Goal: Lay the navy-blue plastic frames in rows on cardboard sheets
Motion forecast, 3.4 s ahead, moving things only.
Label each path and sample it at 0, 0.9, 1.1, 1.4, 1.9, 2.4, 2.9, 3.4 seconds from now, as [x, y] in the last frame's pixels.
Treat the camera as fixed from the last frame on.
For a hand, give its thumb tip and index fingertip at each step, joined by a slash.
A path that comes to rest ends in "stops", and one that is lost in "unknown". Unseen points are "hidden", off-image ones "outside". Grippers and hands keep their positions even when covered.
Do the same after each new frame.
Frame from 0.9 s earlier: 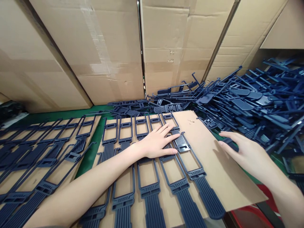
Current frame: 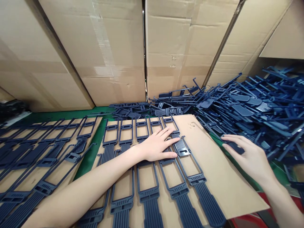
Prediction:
navy-blue plastic frame: [217, 137] [199, 140] [198, 138] [206, 139] [196, 141] [186, 131] stops
right hand: [227, 144]/[222, 140] [204, 151]/[198, 143] [204, 146]/[199, 141] [213, 140]/[212, 137] [204, 155]/[198, 145] [193, 144]/[188, 135] [204, 122]/[200, 118] [183, 96]/[182, 96]

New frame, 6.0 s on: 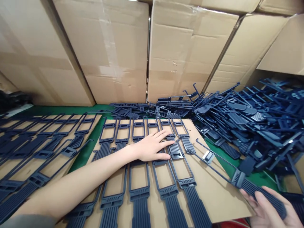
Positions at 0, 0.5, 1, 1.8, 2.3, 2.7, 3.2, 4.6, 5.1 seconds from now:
navy-blue plastic frame: [237, 178] [244, 179] [251, 179] [208, 181] [205, 182] stops
navy-blue plastic frame: hidden hidden hidden hidden hidden hidden hidden [204, 109] [237, 85]

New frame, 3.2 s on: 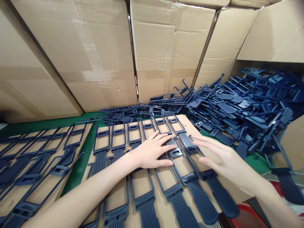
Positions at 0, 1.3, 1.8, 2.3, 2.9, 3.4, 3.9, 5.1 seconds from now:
navy-blue plastic frame: hidden [196, 103] [223, 77] [214, 93] [203, 114] [202, 132] [205, 129] [194, 129]
right hand: [199, 157]/[191, 144] [197, 107]/[194, 102] [238, 69]/[237, 68] unknown

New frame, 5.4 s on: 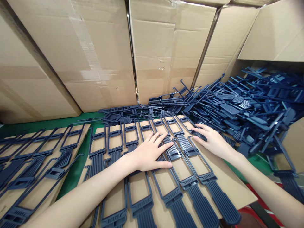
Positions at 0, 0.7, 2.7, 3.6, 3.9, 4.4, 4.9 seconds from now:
navy-blue plastic frame: hidden hidden [241, 168] [255, 165] [244, 168] [228, 172] [219, 165]
right hand: [194, 136]/[191, 129] [180, 117]/[179, 118] [240, 153]/[236, 154] [255, 157]/[255, 155] [241, 163]/[241, 160] [221, 170]/[215, 163] [213, 162]/[207, 155]

